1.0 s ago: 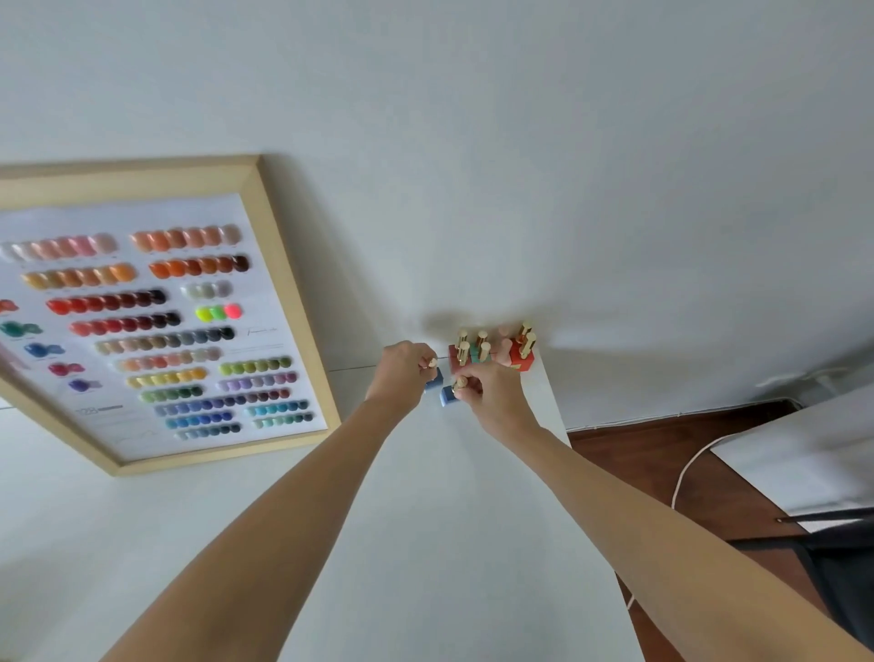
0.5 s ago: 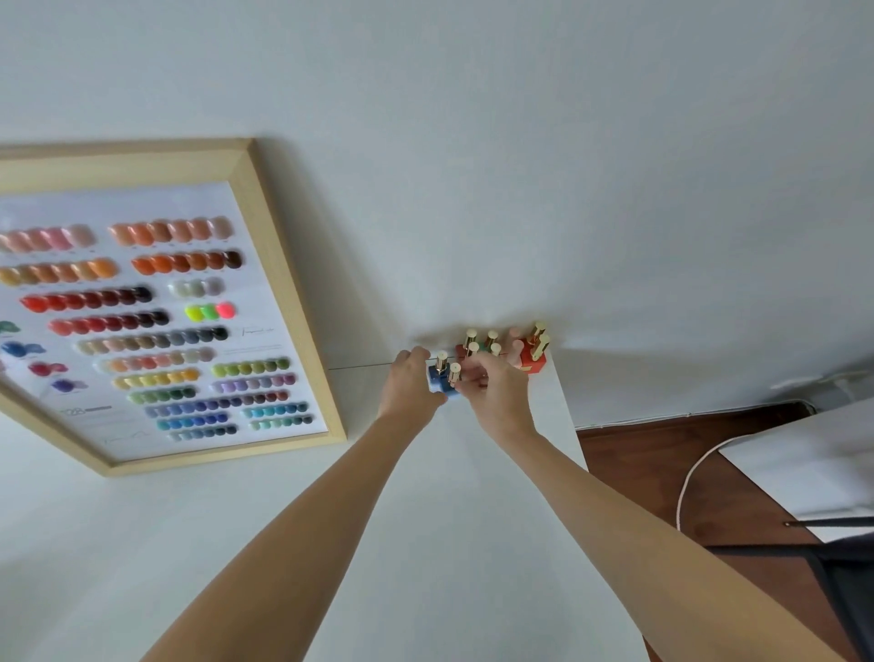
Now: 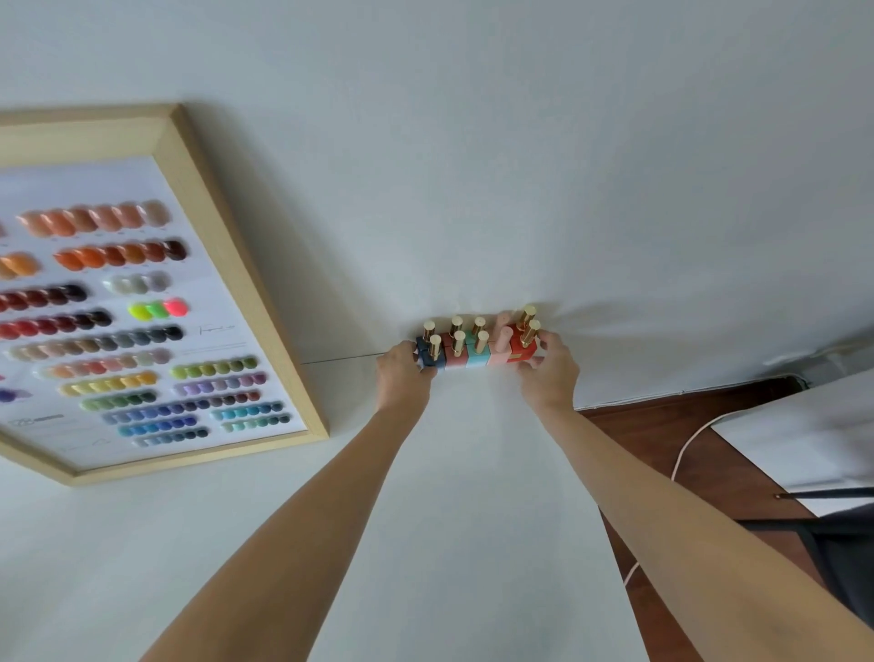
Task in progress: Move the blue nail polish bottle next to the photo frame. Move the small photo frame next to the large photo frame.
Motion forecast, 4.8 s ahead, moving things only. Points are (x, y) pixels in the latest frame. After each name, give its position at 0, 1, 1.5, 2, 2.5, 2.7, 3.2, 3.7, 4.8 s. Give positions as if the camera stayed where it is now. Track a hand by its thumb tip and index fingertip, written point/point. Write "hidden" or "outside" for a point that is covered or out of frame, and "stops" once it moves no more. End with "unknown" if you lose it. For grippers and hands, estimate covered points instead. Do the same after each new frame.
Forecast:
left hand: (429, 369)/(422, 358) (401, 440)/(364, 394) outside/(46, 617) outside outside outside outside outside outside
right hand: (521, 361)/(533, 336) (509, 433)/(515, 395) (321, 605)/(325, 562) outside outside outside outside outside outside

